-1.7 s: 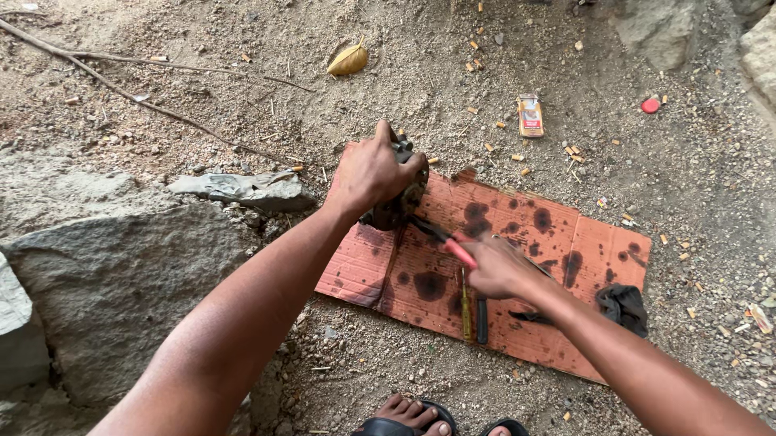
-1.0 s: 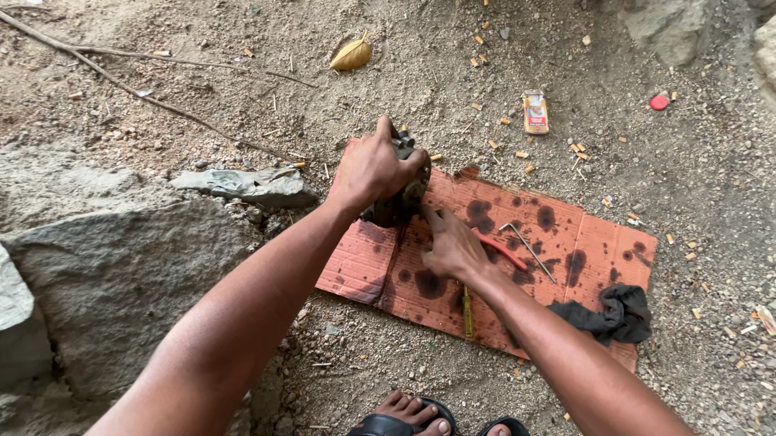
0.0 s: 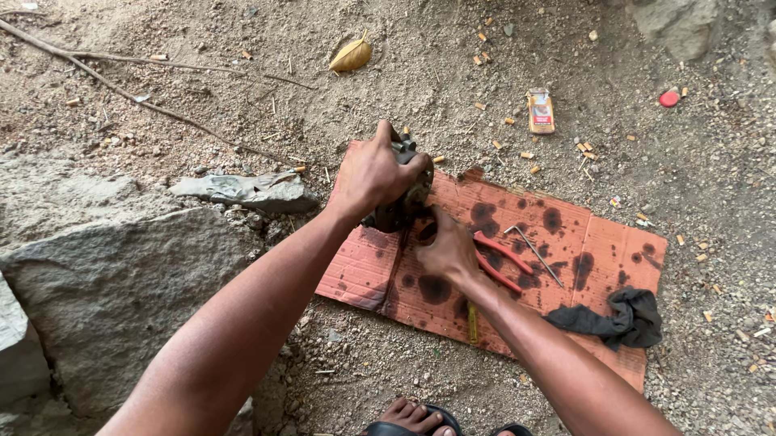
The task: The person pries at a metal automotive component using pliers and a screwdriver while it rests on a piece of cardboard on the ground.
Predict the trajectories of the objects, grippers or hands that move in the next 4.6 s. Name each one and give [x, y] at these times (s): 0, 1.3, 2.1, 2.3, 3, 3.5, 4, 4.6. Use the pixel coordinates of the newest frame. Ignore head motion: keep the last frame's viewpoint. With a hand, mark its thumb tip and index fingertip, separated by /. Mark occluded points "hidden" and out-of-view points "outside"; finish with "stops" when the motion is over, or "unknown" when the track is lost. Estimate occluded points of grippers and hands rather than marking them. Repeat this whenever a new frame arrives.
red-handled pliers: [481, 248] [481, 248] [471, 247] [463, 249] [450, 240] [450, 244] [448, 246] [456, 241]
right hand: [431, 256]/[437, 208] [410, 230]/[419, 217] [480, 266]/[490, 253] [492, 279]/[476, 250] [462, 253]/[473, 239] [445, 255]/[463, 250] [442, 253]/[456, 240] [473, 264]/[460, 240]

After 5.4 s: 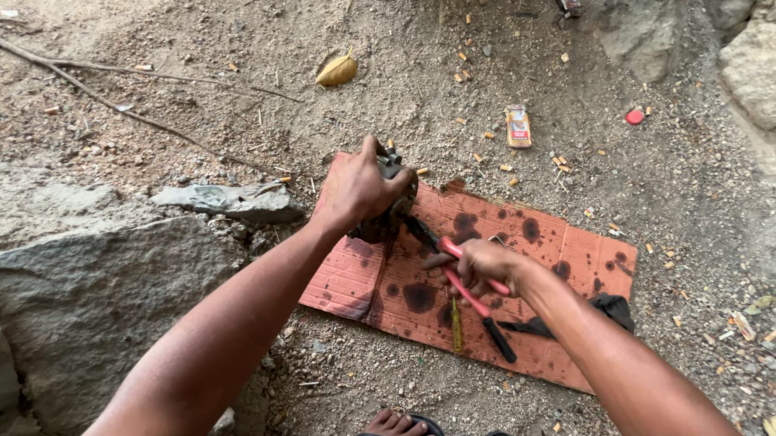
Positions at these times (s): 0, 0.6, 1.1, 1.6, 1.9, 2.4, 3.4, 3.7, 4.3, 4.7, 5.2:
red-handled pliers: [445, 254] [457, 238] [476, 246] stops
right hand: [468, 279]/[433, 265] [456, 250]/[468, 225] [409, 210]/[410, 222] [404, 199]/[414, 208] [416, 198]/[405, 212] [416, 205]/[403, 209] [408, 205]/[408, 220] [414, 208]/[403, 216] [412, 204]/[402, 212] [406, 213]/[407, 216] [408, 210]/[411, 221]

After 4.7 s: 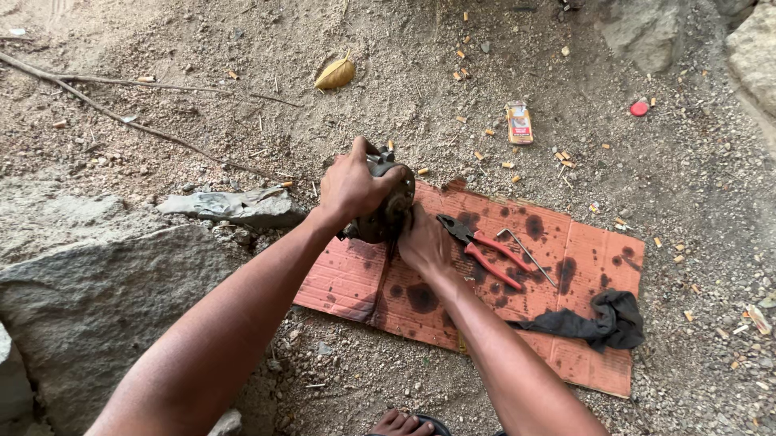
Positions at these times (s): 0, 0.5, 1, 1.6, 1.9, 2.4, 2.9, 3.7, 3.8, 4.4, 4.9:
red-handled pliers: [477, 245] [477, 245] [477, 245] [477, 245] [477, 245] [474, 244] [454, 234] [447, 245] [450, 242] [452, 235] [441, 245]
right hand: [406, 214]/[408, 217] [408, 212]/[412, 222] [411, 215]/[412, 220] [412, 213]/[410, 224] [486, 256]/[501, 253] [501, 275]/[486, 252] [480, 250]/[476, 237] [466, 288]/[433, 260] [490, 279]/[463, 241] [481, 255]/[467, 232] [461, 272]/[434, 257]

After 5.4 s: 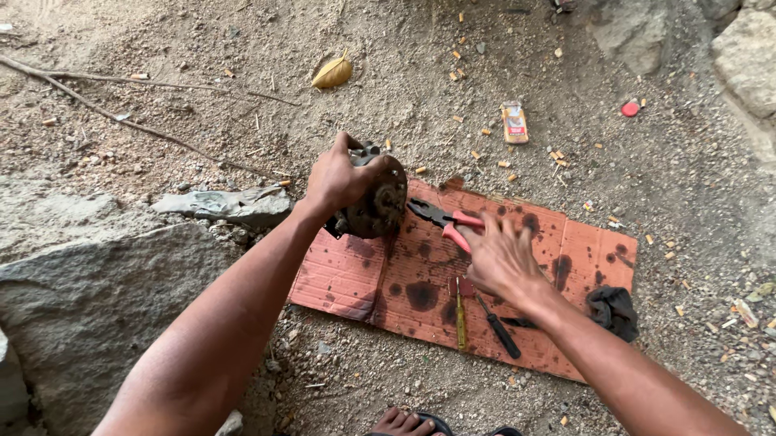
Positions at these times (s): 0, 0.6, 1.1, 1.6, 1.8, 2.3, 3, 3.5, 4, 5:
red-handled pliers: [455, 225] [439, 241] [444, 238] [445, 230] [446, 229] [446, 228] [438, 252] [448, 228] stops
left hand: [383, 159]/[355, 151] [393, 164]/[361, 154] [392, 166]/[363, 152] [396, 168]/[366, 153] [396, 169]/[366, 154] [398, 169]/[367, 153] [403, 170]/[374, 157] [396, 167]/[362, 154] stops
right hand: [490, 256]/[450, 221] [473, 272]/[454, 239] [483, 271]/[460, 239] [459, 245]/[456, 230] [468, 245]/[463, 229] [465, 236]/[472, 228] [469, 277]/[440, 259] [482, 251]/[456, 224] [478, 241]/[461, 223] [462, 239]/[465, 227]

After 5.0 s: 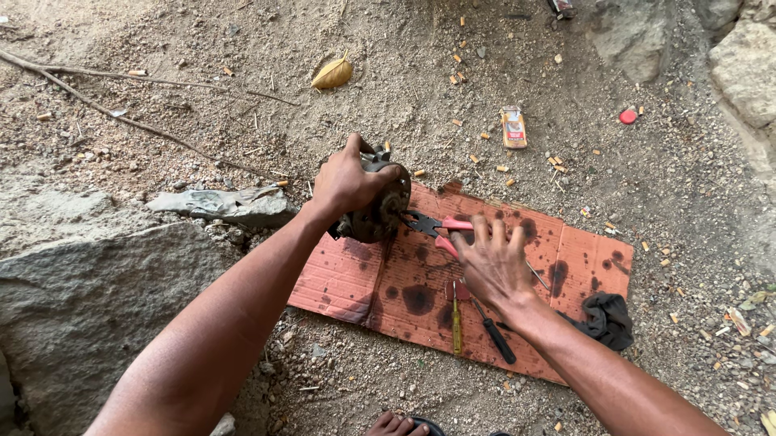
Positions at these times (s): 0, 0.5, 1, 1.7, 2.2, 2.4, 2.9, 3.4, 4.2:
red-handled pliers: [445, 233] [443, 236] [439, 252] [443, 235] [443, 234] [443, 236] [439, 241] [439, 242] [435, 246]
left hand: [395, 170]/[364, 155] [397, 168]/[365, 156] [404, 175]/[377, 164] [395, 170]/[365, 157] stops
right hand: [461, 243]/[464, 231] [448, 257]/[474, 263] [462, 294]/[441, 291] [473, 252]/[444, 228] [473, 249]/[454, 231] [477, 255]/[459, 234] [461, 241]/[476, 253] [456, 250]/[452, 233] [432, 258]/[445, 218]

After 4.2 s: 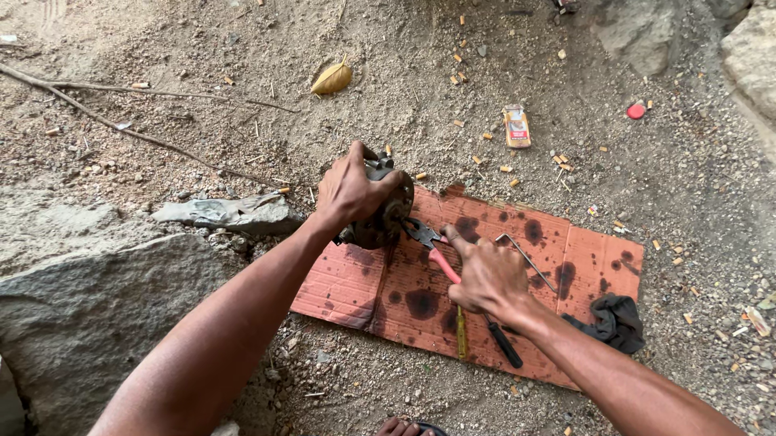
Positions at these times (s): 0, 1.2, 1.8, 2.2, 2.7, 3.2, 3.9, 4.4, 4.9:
red-handled pliers: [440, 249] [473, 256] [477, 257] [477, 257] [477, 257] [457, 241] [464, 248] [450, 237] [443, 238]
right hand: [437, 262]/[449, 221] [500, 293]/[484, 238] [408, 238]/[408, 207] [401, 240]/[403, 216] [415, 231]/[408, 211] [463, 257]/[456, 233] [497, 277]/[471, 244] [481, 254]/[465, 233] [445, 250]/[455, 240]

